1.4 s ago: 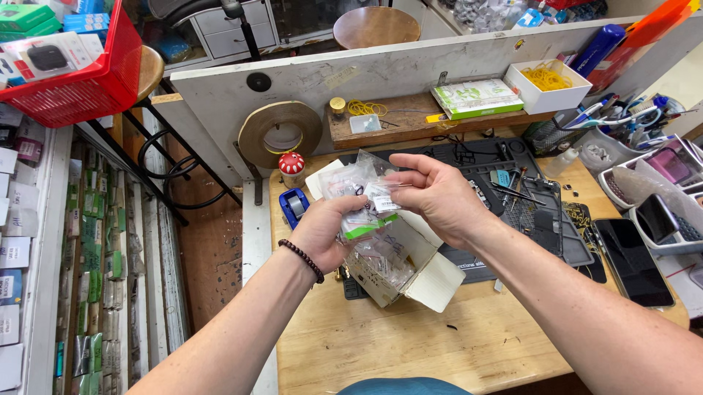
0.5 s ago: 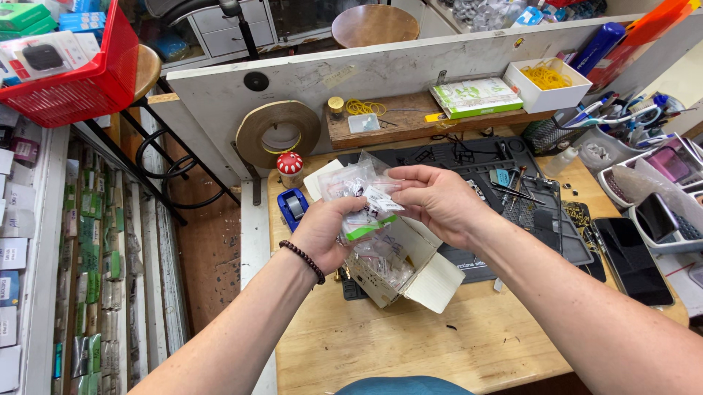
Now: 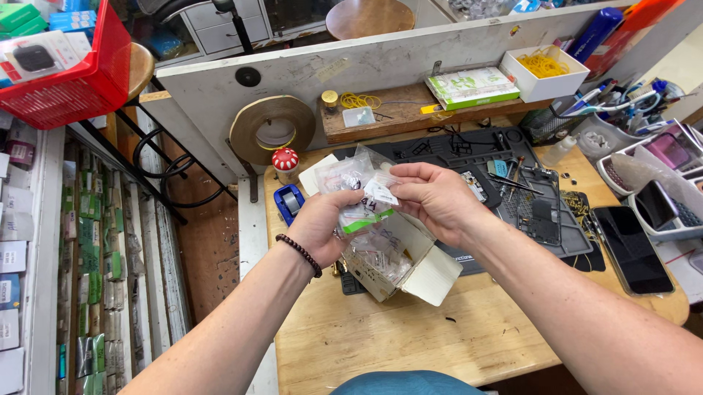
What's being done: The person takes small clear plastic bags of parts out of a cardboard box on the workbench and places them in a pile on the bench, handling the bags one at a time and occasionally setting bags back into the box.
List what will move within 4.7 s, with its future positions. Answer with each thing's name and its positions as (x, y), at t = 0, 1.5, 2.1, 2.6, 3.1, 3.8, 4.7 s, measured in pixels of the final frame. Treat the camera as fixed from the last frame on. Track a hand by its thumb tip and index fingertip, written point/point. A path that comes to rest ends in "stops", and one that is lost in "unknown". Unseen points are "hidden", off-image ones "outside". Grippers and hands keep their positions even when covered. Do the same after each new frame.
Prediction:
bunch of clear bags with green strip: (354, 193) (405, 156) (406, 159) (396, 161) (394, 159) (395, 156) (406, 158)
small clear bag with barcode label: (381, 190) (501, 158) (504, 156) (513, 145) (518, 136) (498, 141) (447, 146)
clear grayish plastic bag: (371, 160) (425, 133) (427, 135) (418, 134) (415, 133) (417, 130) (426, 127)
left hand: (358, 192)/(368, 183) (411, 153)/(417, 151) (411, 156)/(420, 153) (402, 158)/(411, 154) (398, 156)/(409, 153) (398, 153)/(408, 150) (414, 154)/(423, 151)
right hand: (396, 186)/(392, 172) (514, 160)/(513, 154) (518, 158)/(516, 153) (521, 145)/(506, 143) (517, 143)/(507, 139) (510, 133)/(494, 135) (460, 140)/(456, 130)

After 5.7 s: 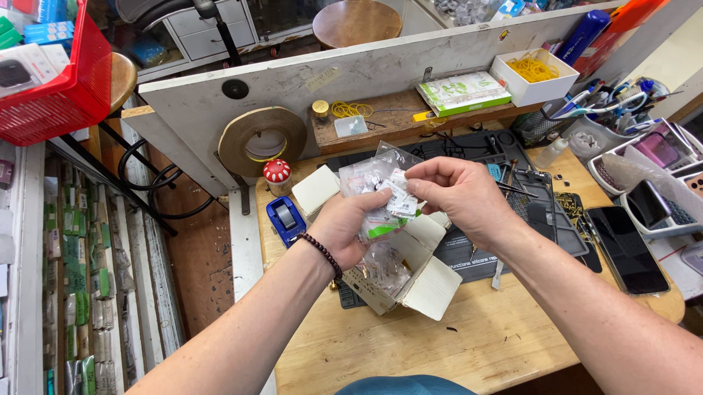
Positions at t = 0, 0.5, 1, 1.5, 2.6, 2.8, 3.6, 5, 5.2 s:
bunch of clear bags with green strip: (371, 195) (367, 194) (366, 194) (366, 195) (341, 191) (328, 195) (314, 199) (410, 130) (470, 79)
small clear bag with barcode label: (402, 195) (402, 189) (404, 195) (404, 197) (361, 188) (348, 192) (332, 198) hidden hidden
clear grayish plastic bag: (395, 158) (388, 157) (390, 157) (390, 157) (356, 153) (336, 158) (365, 196) (407, 178) hidden
left hand: (385, 190)/(394, 181) (379, 185)/(393, 181) (382, 191)/(390, 182) (381, 191)/(390, 183) (345, 177)/(357, 171) (330, 183)/(341, 172) (313, 187)/(328, 179) (422, 119)/(429, 122) (442, 56)/(441, 70)
right hand: (411, 186)/(407, 179) (412, 183)/(412, 161) (410, 181)/(407, 168) (409, 181)/(407, 171) (356, 173)/(361, 139) (350, 169)/(354, 145) (379, 184)/(380, 180) (417, 129)/(410, 124) (465, 70)/(464, 74)

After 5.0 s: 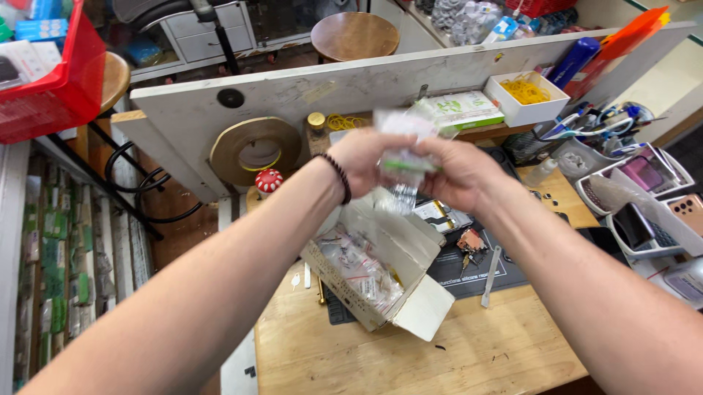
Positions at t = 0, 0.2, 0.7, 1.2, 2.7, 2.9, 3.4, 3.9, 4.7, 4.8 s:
bunch of clear bags with green strip: (404, 143) (464, 97) (474, 102) (474, 104) (454, 99) stops
zip bag with black handwriting: hidden hidden (341, 266) (341, 266) (356, 204) (362, 203) (335, 201) (315, 203) hidden hidden
left hand: (417, 133)/(423, 136) (437, 74)/(436, 86) (463, 109)/(462, 105) (472, 115)/(460, 104) (319, 196)/(327, 217) (337, 206)/(343, 203) (317, 194)/(326, 192) (306, 194)/(311, 191) (338, 205)/(339, 201) (328, 206)/(329, 199)
right hand: (411, 142)/(404, 137) (459, 87)/(458, 91) (489, 80)/(487, 99) (481, 97)/(496, 89) (384, 207)/(379, 195) (397, 193)/(387, 176) (366, 210)/(358, 214) (355, 259)/(355, 249) (360, 216)/(360, 213) (363, 219)/(362, 211)

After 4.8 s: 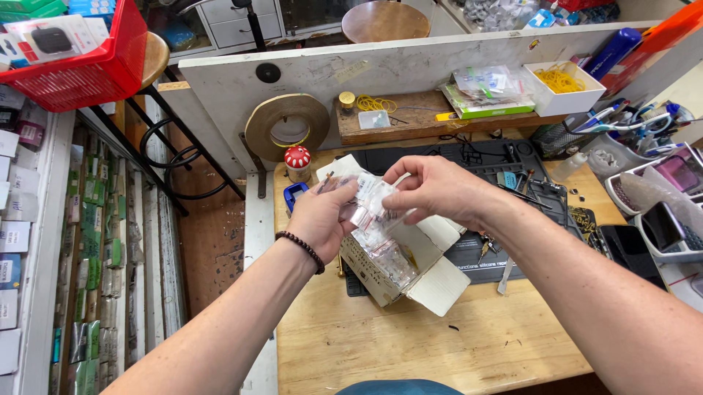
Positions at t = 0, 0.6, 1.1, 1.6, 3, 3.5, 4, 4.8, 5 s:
bunch of small clear zip bags: (347, 195) (376, 214) (368, 203) (374, 207) (330, 199) (356, 203) (353, 206) (363, 203) (365, 204)
small zip bag with white label: (372, 202) (383, 192) (404, 182) (372, 197) hidden hidden hidden hidden hidden
small zip bag with white label: hidden hidden hidden hidden (384, 196) (374, 186) (381, 194) (397, 174) (392, 179)
left hand: (354, 185)/(355, 179) (378, 204)/(382, 192) (353, 192)/(364, 183) (357, 182)/(379, 182) (326, 188)/(332, 181) (346, 178)/(360, 176) (350, 191)/(350, 181) (354, 192)/(355, 182) (355, 191)/(357, 182)
right hand: (388, 199)/(386, 191) (392, 185)/(386, 175) (404, 166)/(398, 156) (394, 196)/(386, 191) (405, 193)/(396, 185) (398, 187)/(393, 182) (401, 189)/(399, 187) (405, 173)/(399, 150) (404, 176)/(395, 167)

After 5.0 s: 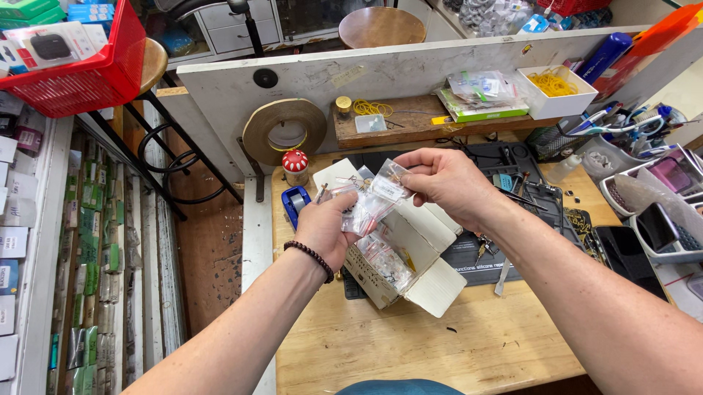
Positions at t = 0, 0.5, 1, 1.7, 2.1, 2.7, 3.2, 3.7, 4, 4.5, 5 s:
bunch of small clear zip bags: (362, 206) (367, 205) (338, 202) (334, 199) (357, 211) (360, 206) stops
small zip bag with white label: (389, 182) (372, 198) hidden hidden hidden hidden hidden hidden hidden hidden hidden
small clear bag of dark parts: hidden hidden hidden (393, 233) (383, 205) (378, 194) (376, 192) (378, 174) stops
left hand: (352, 194)/(355, 185) (360, 180)/(371, 181) (336, 191)/(339, 184) (330, 186)/(337, 181) (354, 195)/(369, 193) (359, 192)/(366, 184) (351, 185)/(367, 183) stops
right hand: (401, 179)/(392, 170) (378, 186)/(374, 171) (378, 263)/(369, 240) (394, 216)/(389, 216) (397, 195)/(392, 194) (400, 172)/(384, 169) (394, 191)/(388, 182) (400, 178)/(396, 174) (400, 178)/(397, 174) (405, 178)/(399, 174) (402, 182)/(396, 179)

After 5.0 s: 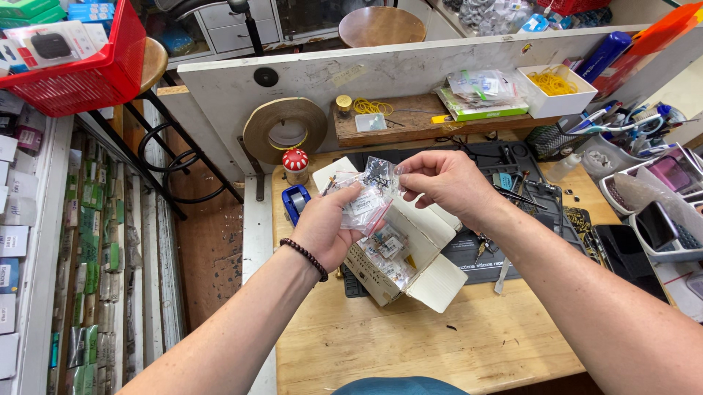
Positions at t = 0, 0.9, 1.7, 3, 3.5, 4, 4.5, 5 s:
bunch of small clear zip bags: (360, 204) (355, 212) (383, 214) (399, 205) (376, 212) (370, 213) (369, 218) (376, 214)
small clear bag of dark parts: (381, 176) (376, 198) (498, 208) (425, 192) (381, 203) (375, 205) (381, 209) (439, 202)
left hand: (356, 184)/(367, 183) (350, 196)/(358, 193) (383, 196)/(390, 196) (398, 188)/(411, 188) (369, 189)/(389, 185) (358, 179)/(384, 184) (358, 193)/(381, 196) (364, 191)/(383, 196)
right hand: (402, 180)/(396, 178) (390, 207)/(384, 206) (517, 215)/(512, 212) (441, 187)/(434, 187) (393, 193)/(387, 192) (387, 198)/(385, 197) (389, 205)/(385, 204) (454, 217)/(445, 213)

